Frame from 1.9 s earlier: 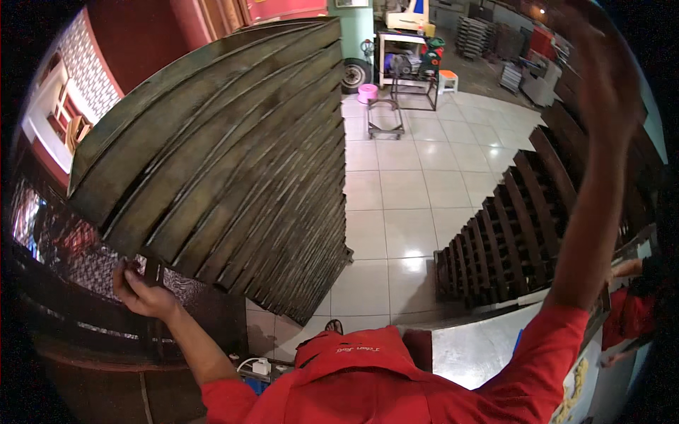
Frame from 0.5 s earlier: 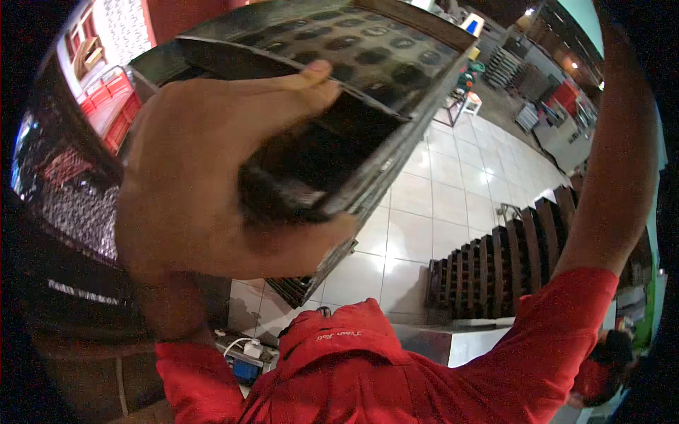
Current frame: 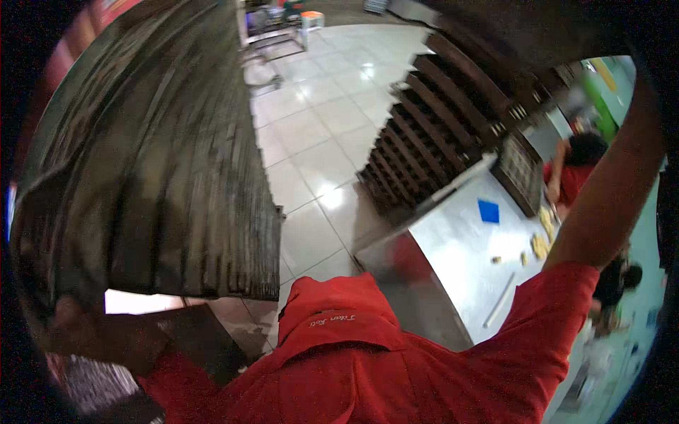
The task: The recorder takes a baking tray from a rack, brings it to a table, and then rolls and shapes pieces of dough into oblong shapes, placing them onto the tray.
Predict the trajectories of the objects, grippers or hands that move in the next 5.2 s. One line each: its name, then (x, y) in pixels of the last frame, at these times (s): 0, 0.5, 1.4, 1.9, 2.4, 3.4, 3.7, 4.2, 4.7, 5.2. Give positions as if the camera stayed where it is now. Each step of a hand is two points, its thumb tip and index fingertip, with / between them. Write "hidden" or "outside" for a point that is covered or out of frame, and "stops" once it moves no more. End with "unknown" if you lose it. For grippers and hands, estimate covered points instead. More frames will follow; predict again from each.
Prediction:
dark metal baking tray: (439, 149) (568, 205) (493, 371) (480, 350) (472, 361) (494, 363) stops
white rolling pin: (499, 300) (499, 300) (499, 300) (499, 300) (491, 287) (507, 306) (494, 310) (488, 322) (490, 311) (495, 321)
small dough piece: (496, 260) (496, 260) (496, 260) (496, 260) (496, 260) (496, 260) (479, 253) (470, 311) stops

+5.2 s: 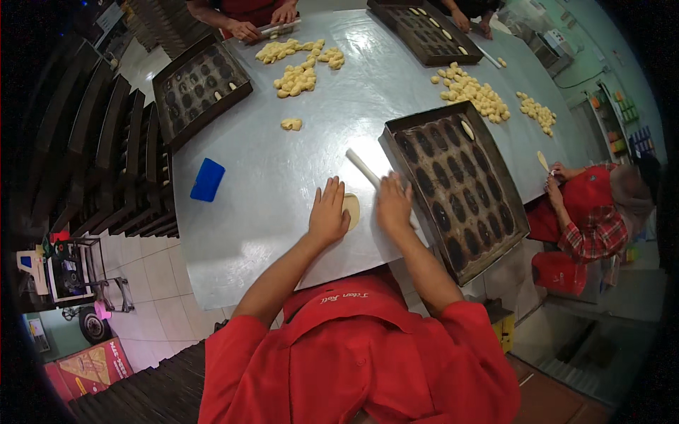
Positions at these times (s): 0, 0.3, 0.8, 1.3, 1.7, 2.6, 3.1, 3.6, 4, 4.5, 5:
white rolling pin: (382, 188) (391, 175) (391, 175) (391, 175) (391, 175) (362, 191) (361, 235) (360, 211) (379, 193) (398, 178) (398, 178)
small dough piece: (350, 211) (354, 216) (346, 213) (339, 210) (392, 135) (413, 149) stops
small dough piece: (286, 124) (286, 124) (286, 124) (286, 124) (286, 124) (324, 230) (351, 226) (349, 216) (351, 214) (352, 214) (351, 227)
left hand: (347, 213)/(341, 183) (344, 242)/(344, 215) (309, 226)/(310, 211) (292, 158)/(293, 149) (283, 134)/(281, 122) (324, 233)/(313, 205) (336, 243)/(342, 224) (342, 215)/(334, 188) (353, 217)/(340, 181) (359, 206)/(333, 170) (343, 267)/(346, 240)
right hand: (381, 196)/(385, 179) (356, 234)/(360, 216) (328, 265)/(336, 232) (339, 202)/(342, 190) (394, 146)/(399, 139) (375, 208)/(378, 189) (369, 243)/(366, 227) (364, 214)/(365, 192) (385, 204)/(389, 187) (371, 208)/(379, 189) (356, 230)/(361, 215)

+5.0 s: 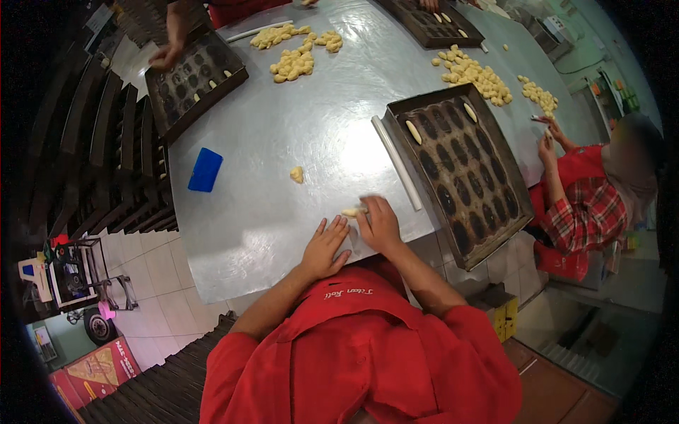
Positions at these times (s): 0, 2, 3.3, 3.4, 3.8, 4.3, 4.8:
white rolling pin: (397, 163) (397, 163) (360, 192) (361, 204) (381, 177) (399, 160) (399, 160)
small dough piece: (353, 212) (421, 162) (428, 166) stops
small dough piece: (297, 174) (294, 187) (353, 202) stops
left hand: (346, 253)/(348, 226) (293, 191)/(290, 183) (340, 187)/(334, 158) (342, 207)/(336, 177) (341, 234)/(337, 204) (353, 242)/(355, 214) (353, 201)/(350, 173)
right hand: (358, 215)/(362, 200) (424, 168)/(429, 164) (364, 188)/(371, 164) (365, 208)/(372, 185) (385, 193)/(387, 178) (331, 150)/(339, 129) (356, 186)/(357, 167)

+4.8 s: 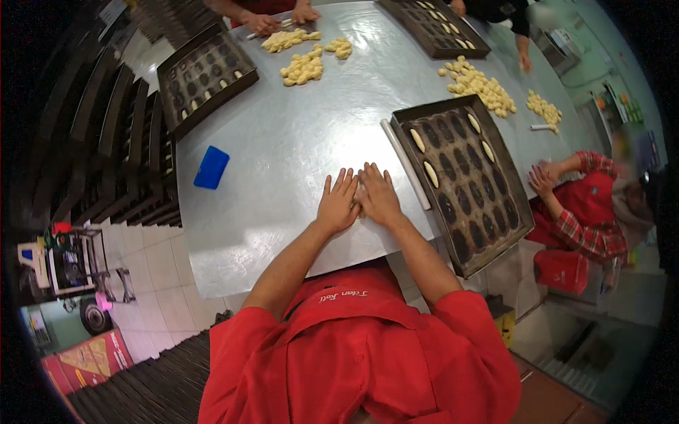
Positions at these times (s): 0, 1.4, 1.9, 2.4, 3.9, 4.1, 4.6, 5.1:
small dough piece: (359, 201) (362, 197) (450, 213) (448, 210) hidden hidden hidden hidden
bunch of dough balls: (302, 68) (302, 68) (302, 68) (302, 68) (308, 78) (307, 75) (306, 79) (260, 178)
left hand: (358, 206)/(356, 178) (262, 231)/(256, 221) stops
right hand: (361, 192)/(363, 172) (376, 197)/(379, 190) (462, 226)/(466, 220) (447, 215)/(453, 212) (307, 66)/(315, 66) (298, 64)/(307, 66) (296, 75)/(299, 72) (261, 155)/(260, 157)

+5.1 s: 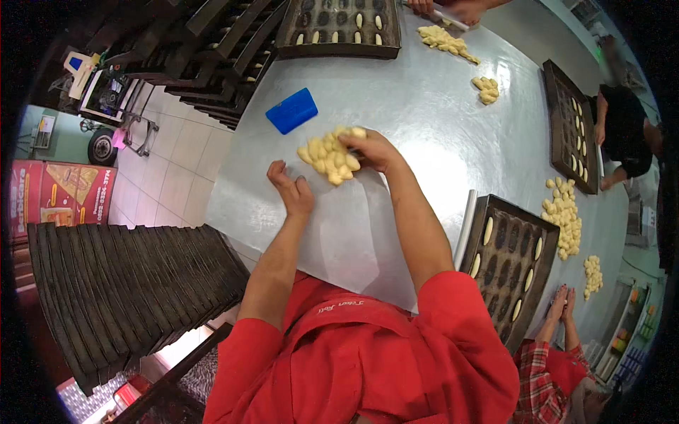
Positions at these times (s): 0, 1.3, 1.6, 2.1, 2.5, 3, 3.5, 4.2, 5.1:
white rolling pin: (466, 230) (449, 265) (394, 269) (398, 250) (424, 249) (456, 245) stops
small dough piece: hidden (374, 247) (385, 249) (387, 247) (387, 250) (387, 250) (383, 256) (390, 234) (446, 332)
small dough piece: hidden (305, 149) (305, 149) (305, 149) (305, 149) (305, 149) (305, 149) (305, 148) (294, 184)
left hand: (304, 180)/(290, 162) (366, 248)/(373, 236) (369, 255)/(385, 241) (385, 229)/(398, 201) (361, 262)/(377, 237) (370, 254)/(384, 235) (346, 264)/(362, 246) (301, 154)/(305, 138) (286, 183)/(291, 173)
right hand: (347, 134)/(344, 132) (436, 265)/(458, 265) (394, 269)/(404, 259) (400, 246)/(420, 230) (418, 253)/(433, 244) (415, 199)/(418, 190) (397, 255)/(411, 242) (396, 198)/(417, 185) (447, 344)/(457, 342)

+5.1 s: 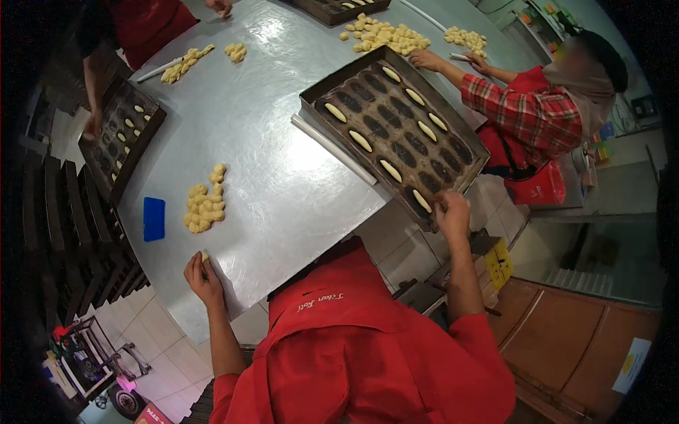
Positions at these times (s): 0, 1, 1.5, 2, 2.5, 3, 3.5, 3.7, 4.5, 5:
white rolling pin: (333, 149) (314, 155) (305, 193) (317, 203) (332, 160) stops
small dough piece: (205, 257) (263, 225) (295, 208) (294, 211) (298, 216) (294, 208) (290, 201) (301, 192) (426, 181) (428, 182)
small dough piece: hidden hidden hidden hidden hidden hidden (208, 265) (214, 260) (211, 264) (262, 228)
left hand: (205, 263)/(199, 253) (299, 221)/(300, 208) (280, 194)/(265, 167) (299, 234)/(280, 205) (305, 256)/(298, 229) (220, 244)/(209, 236) (212, 265)/(203, 258) (219, 265)/(211, 253) (214, 268)/(206, 257) (261, 239)/(259, 227)
right hand: (435, 206)/(437, 195) (324, 173)/(326, 158) (299, 183)/(297, 157) (324, 208)/(318, 195) (307, 219)/(308, 199) (286, 258)/(282, 220) (302, 201)/(301, 191) (316, 189)/(314, 182) (428, 187)/(431, 181) (362, 182)/(365, 164)

